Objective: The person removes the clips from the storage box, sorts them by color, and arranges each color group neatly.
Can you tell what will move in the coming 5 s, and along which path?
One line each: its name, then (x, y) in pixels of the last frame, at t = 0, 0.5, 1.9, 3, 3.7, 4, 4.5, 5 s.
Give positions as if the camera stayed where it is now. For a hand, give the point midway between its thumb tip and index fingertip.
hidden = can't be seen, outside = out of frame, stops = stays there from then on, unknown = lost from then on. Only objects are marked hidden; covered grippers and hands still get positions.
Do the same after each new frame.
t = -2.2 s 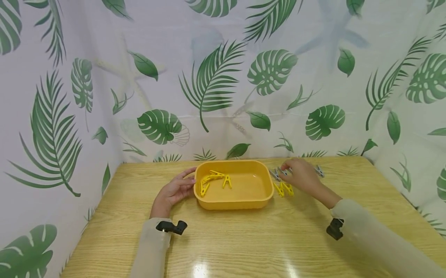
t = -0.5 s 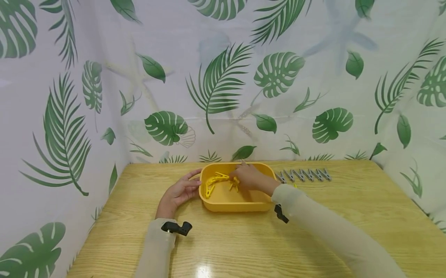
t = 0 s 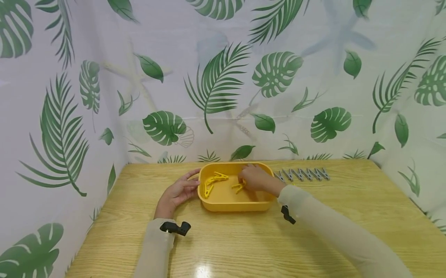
yellow clothespin: (239, 187) (242, 187) (286, 175) (305, 184) (306, 189) (304, 189) stops
right hand: (248, 180) (251, 184) (293, 175) (310, 184) (310, 189) (308, 190) (306, 190) (304, 192)

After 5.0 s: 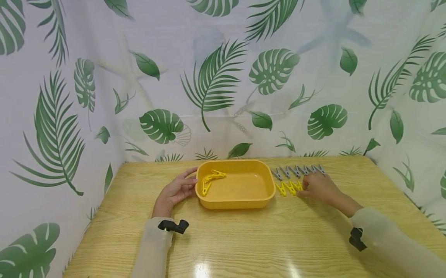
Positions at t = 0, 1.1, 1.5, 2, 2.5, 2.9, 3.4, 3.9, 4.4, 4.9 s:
right hand: (301, 189) (295, 178) (273, 169) (240, 174) (221, 184) (216, 187) (214, 188) (219, 189) (223, 183) (225, 183)

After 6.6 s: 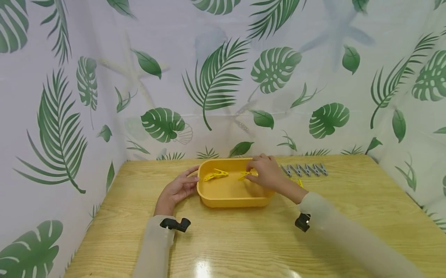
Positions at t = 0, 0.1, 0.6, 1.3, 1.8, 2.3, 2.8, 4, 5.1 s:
yellow clothespin: (245, 176) (251, 173) (280, 165) (308, 177) (308, 182) stops
right hand: (251, 173) (258, 170) (286, 164) (312, 173) (313, 181) (312, 182) (309, 184) (294, 168) (234, 168)

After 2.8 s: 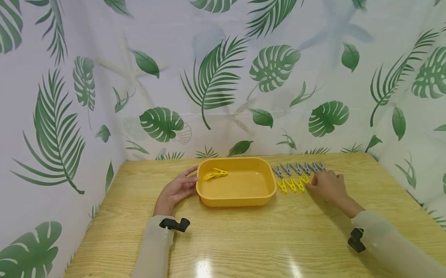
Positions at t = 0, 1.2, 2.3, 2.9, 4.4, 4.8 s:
yellow clothespin: (220, 171) (220, 171) (220, 171) (220, 172) (225, 176) (247, 159)
right hand: (309, 183) (294, 167) (233, 167) (229, 170) (235, 175) (256, 161)

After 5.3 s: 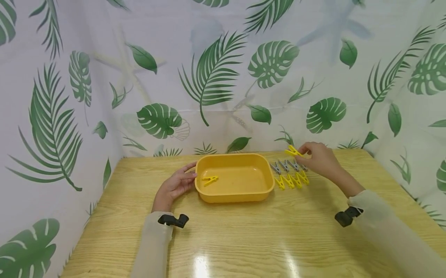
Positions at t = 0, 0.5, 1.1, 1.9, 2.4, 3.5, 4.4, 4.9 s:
yellow clothespin: (293, 151) (315, 164) (313, 174) (311, 175) hidden (313, 177) stops
right hand: (297, 155) (318, 165) (319, 176) (315, 176) (296, 161) (220, 175) (221, 177) (223, 180)

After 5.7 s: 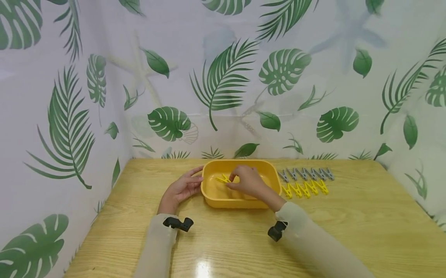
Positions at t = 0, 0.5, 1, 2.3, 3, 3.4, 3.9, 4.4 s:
yellow clothespin: (224, 179) (250, 177) (292, 165) (336, 183) (331, 186) stops
right hand: (235, 181) (259, 178) (297, 169) (338, 186) (336, 188) (333, 191) stops

